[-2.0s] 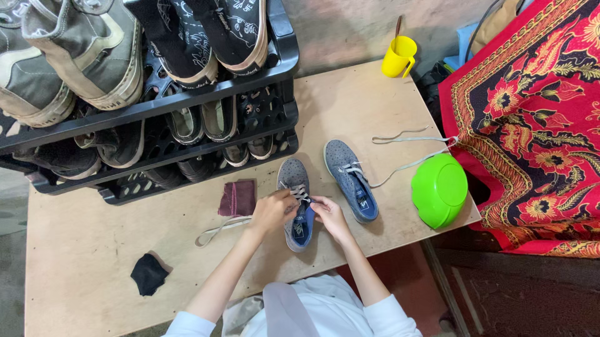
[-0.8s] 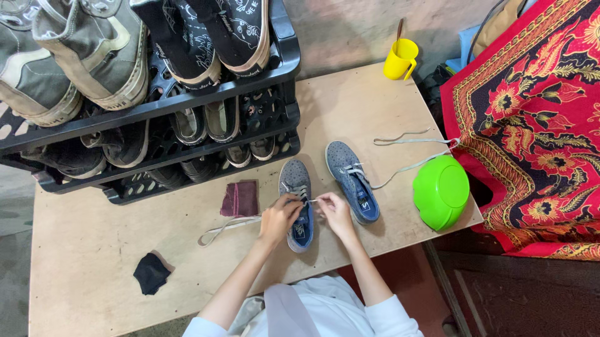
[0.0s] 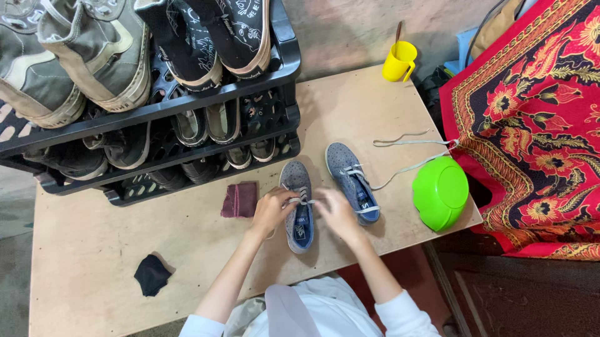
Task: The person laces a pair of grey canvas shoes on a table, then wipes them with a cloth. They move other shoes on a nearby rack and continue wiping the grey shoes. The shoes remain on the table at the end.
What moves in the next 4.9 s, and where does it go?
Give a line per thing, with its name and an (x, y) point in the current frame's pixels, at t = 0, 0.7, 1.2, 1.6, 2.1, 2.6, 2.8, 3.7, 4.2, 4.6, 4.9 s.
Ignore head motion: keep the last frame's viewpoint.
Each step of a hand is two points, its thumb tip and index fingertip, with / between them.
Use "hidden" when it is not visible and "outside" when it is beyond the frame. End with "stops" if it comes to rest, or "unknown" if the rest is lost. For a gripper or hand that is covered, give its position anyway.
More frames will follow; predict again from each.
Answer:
white shoelace: (314, 202) (352, 205) (347, 192) (348, 193) (342, 199) (325, 201) (326, 197) (285, 180) (305, 181) (391, 151) (420, 154)
left hand: (297, 203)/(298, 196) (288, 203)/(291, 194) (293, 206)/(292, 193) (299, 215)/(288, 212) (291, 211)/(286, 212) (313, 206)/(313, 199) (302, 194)/(305, 186) (158, 197)/(165, 194) (193, 223)/(201, 220) (244, 213)/(249, 210) (301, 219)/(291, 207)
right hand: (318, 203)/(320, 192) (396, 190)/(406, 174) (349, 192)/(352, 192) (316, 201)/(316, 195) (315, 205)/(316, 206) (319, 204)/(320, 201) (329, 192)/(331, 180) (338, 172)/(334, 179) (366, 142)/(360, 146) (439, 104)/(430, 107) (530, 85)/(510, 85)

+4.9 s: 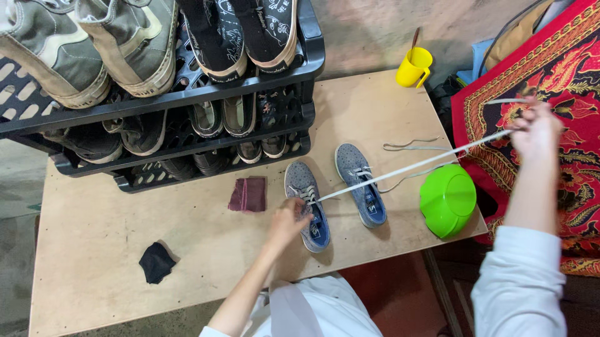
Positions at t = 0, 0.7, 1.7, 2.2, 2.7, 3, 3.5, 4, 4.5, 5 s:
white shoelace: (431, 160) (325, 202) (346, 196) (351, 197) (351, 199) (351, 198) (348, 198) (291, 213) (257, 225) (245, 207)
left hand: (310, 218)/(301, 205) (302, 217)/(297, 201) (311, 215)/(313, 214) (310, 218)/(299, 211) (298, 218)/(296, 210) (298, 218)/(295, 210) (299, 217)/(299, 213) (201, 220)/(206, 218) (247, 216)/(245, 200) (226, 209)/(229, 206)
right hand: (548, 98)/(529, 98) (337, 199)/(333, 198) (316, 221)/(310, 205) (328, 202)/(325, 201) (313, 212)/(317, 208) (308, 212)/(312, 208) (302, 214)/(307, 211) (318, 214)/(317, 207) (307, 209)/(306, 205) (318, 204)/(317, 196)

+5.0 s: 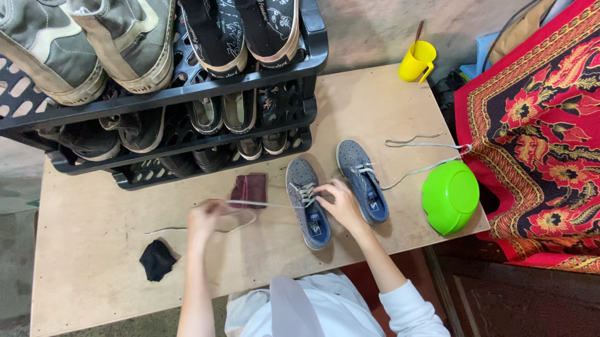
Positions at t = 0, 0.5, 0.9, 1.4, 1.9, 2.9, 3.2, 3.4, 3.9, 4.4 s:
white shoelace: (244, 203) (230, 203) (231, 199) (233, 202) (173, 235) (264, 219) (266, 218) (266, 218) (269, 217) (339, 199)
left hand: (225, 206)/(228, 202) (295, 215)/(293, 205) (291, 208)/(294, 217) (195, 196)/(207, 192) (7, 265)/(19, 257) (313, 203)/(307, 200) (312, 202)/(308, 201) (313, 202)/(308, 200) (318, 205)/(312, 203) (313, 212)/(308, 202)
right hand: (317, 200)/(316, 192) (312, 215)/(318, 199) (316, 209)/(321, 201) (318, 208)/(323, 202) (319, 207)/(323, 201) (328, 207)/(324, 203) (327, 206)/(323, 204) (328, 206)/(323, 203) (331, 205)/(327, 203) (393, 185)/(390, 186)

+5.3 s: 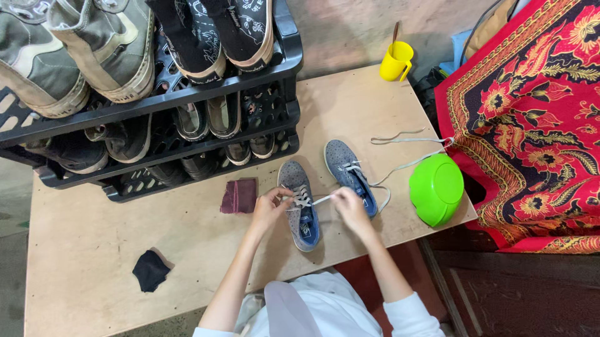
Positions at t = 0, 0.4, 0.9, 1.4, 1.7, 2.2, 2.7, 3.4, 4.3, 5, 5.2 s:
white shoelace: (328, 198) (375, 178) (325, 175) (301, 171) (281, 175) (298, 179) (304, 181) (302, 193) (301, 194) (308, 198) (309, 198)
left hand: (291, 201)/(290, 195) (291, 200)/(293, 198) (339, 209)/(325, 180) (293, 174)/(297, 173) (270, 163)/(275, 161) (297, 196)/(284, 173) (308, 190)/(310, 189) (308, 195)/(306, 189) (301, 193)/(298, 192) (301, 204)/(307, 193) (309, 203)/(308, 191)
right hand: (333, 197)/(334, 197) (407, 166)/(402, 168) (331, 170)/(322, 166) (309, 185)/(308, 172) (303, 192)/(299, 191) (309, 176)/(306, 183) (309, 170)/(302, 171) (301, 210)/(299, 173) (306, 200)/(305, 194) (311, 202)/(311, 198) (313, 197)/(314, 196)

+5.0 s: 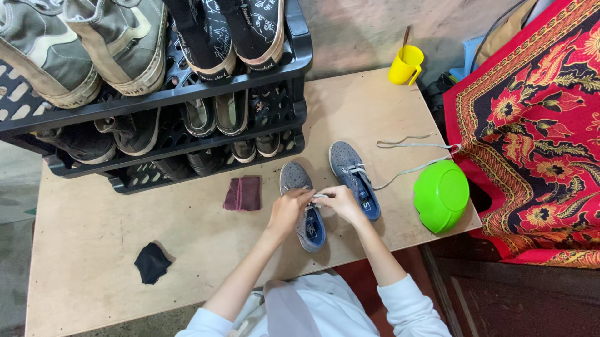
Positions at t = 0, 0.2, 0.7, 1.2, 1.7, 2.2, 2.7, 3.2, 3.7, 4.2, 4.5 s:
white shoelace: (314, 197) (315, 197) (312, 199) (315, 213) (312, 202) (312, 201) (313, 199) (308, 185) stops
folded maroon cloth: (243, 194) (243, 194) (243, 194) (243, 194) (243, 194) (243, 194) (243, 194) (243, 194) (242, 191) (243, 181) (285, 179)
left hand: (307, 202)/(313, 191) (314, 201)/(314, 190) (308, 202)/(309, 191) (308, 218)/(312, 210) (321, 231)/(316, 221) (306, 209)/(304, 198) (305, 216)/(306, 195) (307, 210)/(305, 195) (249, 198)/(235, 184) (241, 184)/(243, 180) (279, 190)/(282, 173)
right hand: (317, 201)/(317, 196) (319, 196)/(320, 195) (324, 196)/(319, 195) (322, 212)/(319, 203) (319, 209)/(319, 201) (319, 211)/(319, 205) (318, 210)/(318, 203) (311, 218)/(317, 192) (306, 199)/(299, 192) (315, 204)/(316, 186) (321, 200)/(314, 183)

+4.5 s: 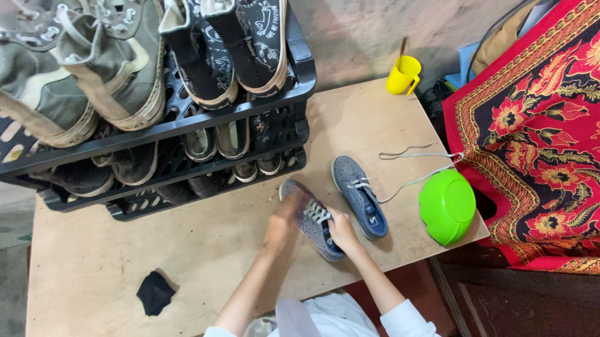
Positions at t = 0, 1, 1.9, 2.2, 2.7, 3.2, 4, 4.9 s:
grey canvas shoe: (313, 220) (314, 219) (315, 220) (321, 217) (325, 215) (324, 214) (324, 216) (324, 224)
folded maroon cloth: (294, 201) (288, 199) (306, 233) (319, 233) (319, 222) (310, 210) (325, 234) (293, 199)
left hand: (287, 212)/(290, 194) (289, 215)/(294, 199) (308, 247)/(311, 228) (311, 244)/(328, 226) (313, 232)/(326, 220) (307, 223)/(315, 206) (314, 243)/(332, 232) (286, 208)/(296, 191)
right hand: (330, 220)/(323, 202) (331, 221)/(324, 201) (329, 246)/(335, 243) (336, 236)/(341, 235) (351, 220)/(352, 231) (348, 218)/(350, 229) (348, 222)/(351, 232) (335, 257)/(345, 248)

